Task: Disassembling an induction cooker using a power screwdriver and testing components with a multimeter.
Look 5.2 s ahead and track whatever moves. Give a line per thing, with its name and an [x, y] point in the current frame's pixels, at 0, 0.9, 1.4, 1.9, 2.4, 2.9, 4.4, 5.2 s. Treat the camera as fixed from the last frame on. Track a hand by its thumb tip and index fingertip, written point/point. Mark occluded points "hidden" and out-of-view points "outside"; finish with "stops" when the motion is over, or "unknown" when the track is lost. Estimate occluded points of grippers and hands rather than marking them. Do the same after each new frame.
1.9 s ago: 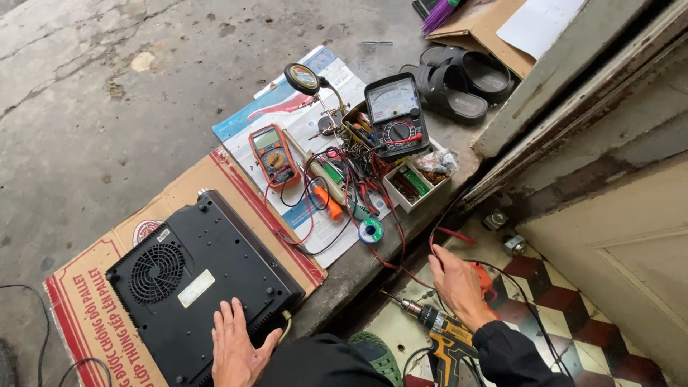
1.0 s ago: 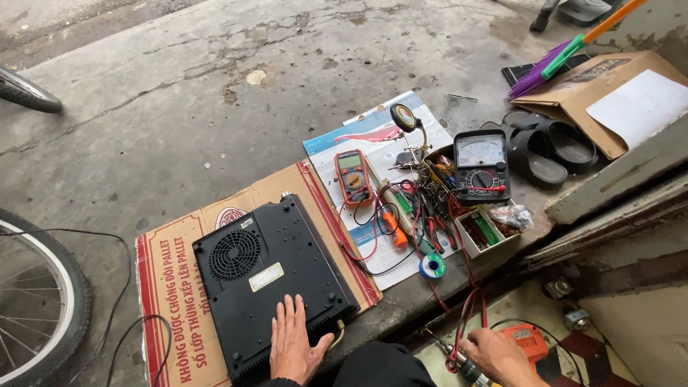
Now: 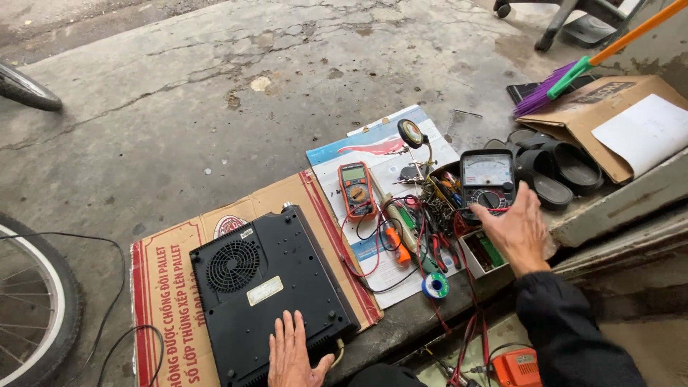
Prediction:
black analog multimeter: [488, 184] [555, 215] [519, 209] [503, 212] [471, 243] [373, 283] [112, 280] [145, 283]
red and black test leads: [471, 339] [471, 339] [471, 339] [471, 339] [471, 339] hidden [525, 333] outside
left hand: [331, 357]/[297, 314] [335, 359]/[300, 314] [334, 358]/[299, 313] [335, 357]/[300, 314] [335, 362]/[299, 327] outside/[362, 328] [69, 353]/[134, 298] [126, 323]/[142, 289]
right hand: [477, 209]/[526, 184] [539, 214]/[580, 206] [489, 225]/[550, 203] [472, 227]/[534, 206] [437, 280]/[502, 226] [370, 376]/[427, 268] [535, 326]/[536, 355] [491, 281]/[451, 272]

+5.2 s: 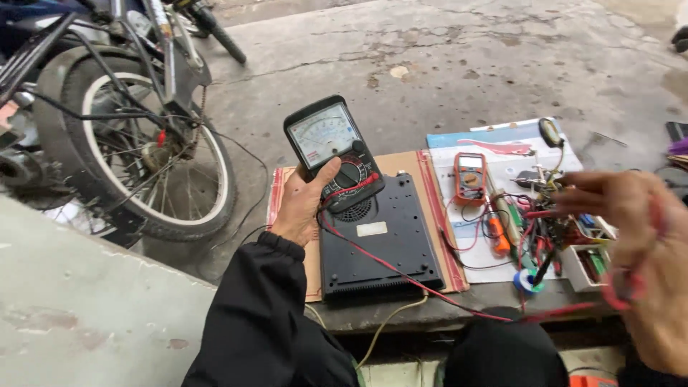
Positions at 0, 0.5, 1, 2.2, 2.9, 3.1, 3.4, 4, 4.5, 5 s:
black analog multimeter: [333, 154] [254, 145] [270, 189] [274, 195] stops
red and black test leads: [613, 290] [277, 287] [260, 250] stops
black and orange headlamp: [603, 176] [603, 176] [603, 176] [541, 199] [437, 181] [437, 182] [435, 180] [355, 190] [330, 189] [348, 148]
left hand: [332, 164]/[332, 156] [254, 150]/[243, 144] [264, 190]/[264, 192] [307, 221]/[297, 211] [309, 237]/[305, 219] [309, 239]/[305, 219] [308, 241]/[306, 220] [313, 229]/[306, 213] stops
right hand: [620, 177]/[578, 184] [293, 270]/[290, 258] [439, 252]/[431, 228] [524, 210]/[525, 204] [430, 199]/[435, 168] [432, 202]/[434, 170] [430, 203]/[431, 169] [358, 212]/[353, 185] [339, 210]/[328, 185] [353, 164]/[352, 131]

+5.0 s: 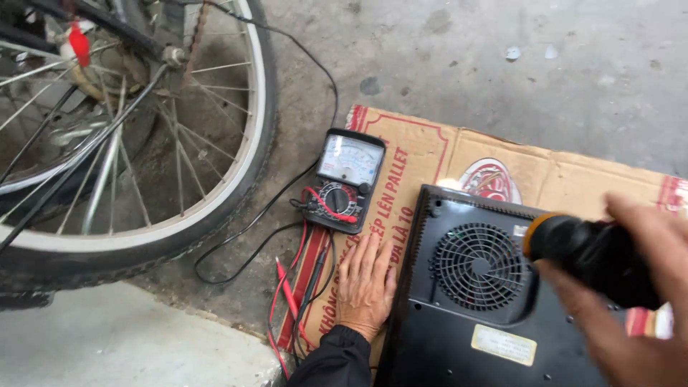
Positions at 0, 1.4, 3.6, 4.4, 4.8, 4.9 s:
black and orange headlamp: [586, 254] outside outside stops
left hand: [392, 269]/[388, 240] outside/[432, 364] outside unknown
right hand: [561, 280]/[631, 199] outside outside outside outside outside

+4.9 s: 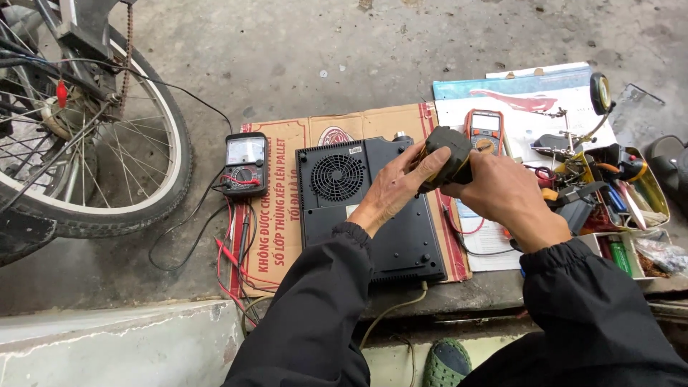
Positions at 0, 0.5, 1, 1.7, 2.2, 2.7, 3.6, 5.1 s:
left hand: [447, 155]/[438, 138] [439, 153]/[434, 139] [443, 152]/[437, 138] [444, 151]/[437, 136] [446, 151]/[438, 138] [447, 153]/[438, 140] [453, 143]/[444, 139] [391, 147]/[401, 154]
right hand: [447, 193]/[466, 179] [448, 194]/[466, 180] [447, 194]/[466, 182] [447, 194]/[465, 181] [444, 194]/[465, 183] [444, 193]/[466, 182] [448, 187]/[457, 178] [449, 178]/[453, 161]

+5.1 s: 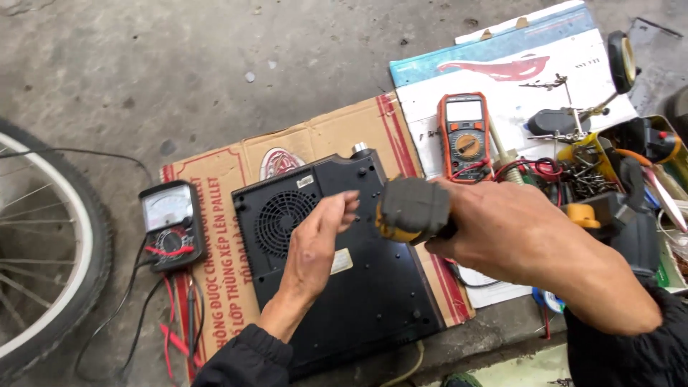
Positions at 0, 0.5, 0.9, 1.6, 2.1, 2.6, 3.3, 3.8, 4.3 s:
yellow and black cordless drill: [417, 212] [456, 229] [472, 281] [500, 305] [475, 287] [485, 283] [498, 281] [468, 280] [484, 229]
left hand: [341, 209]/[360, 199] [367, 217]/[367, 187] [365, 220]/[365, 190] [365, 224]/[365, 192] [367, 223]/[367, 191] stops
right hand: [433, 244]/[434, 210] [458, 252]/[437, 209] [509, 300]/[469, 254] [541, 325]/[503, 271] [507, 315]/[478, 251] [506, 308]/[475, 246] [520, 316]/[491, 247] [500, 298]/[470, 240] [496, 275]/[486, 236]

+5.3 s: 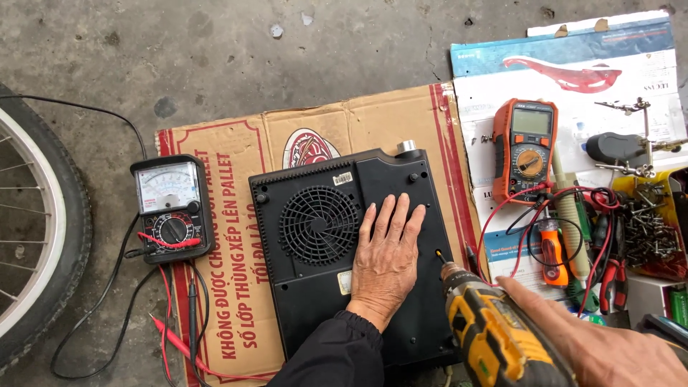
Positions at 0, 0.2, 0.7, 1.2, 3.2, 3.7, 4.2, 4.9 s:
yellow and black cordless drill: [497, 333] [497, 332] [515, 313] [556, 287] hidden outside outside hidden
left hand: [413, 241]/[419, 207] [414, 242]/[420, 207] [418, 242]/[422, 206] [417, 241]/[423, 207] [441, 301]/[438, 264] [444, 358]/[432, 318] [450, 369]/[433, 323] [432, 366]/[425, 321]
right hand: [531, 382]/[509, 282] [532, 367]/[511, 276] [555, 353]/[504, 253] [547, 343]/[549, 320] unknown

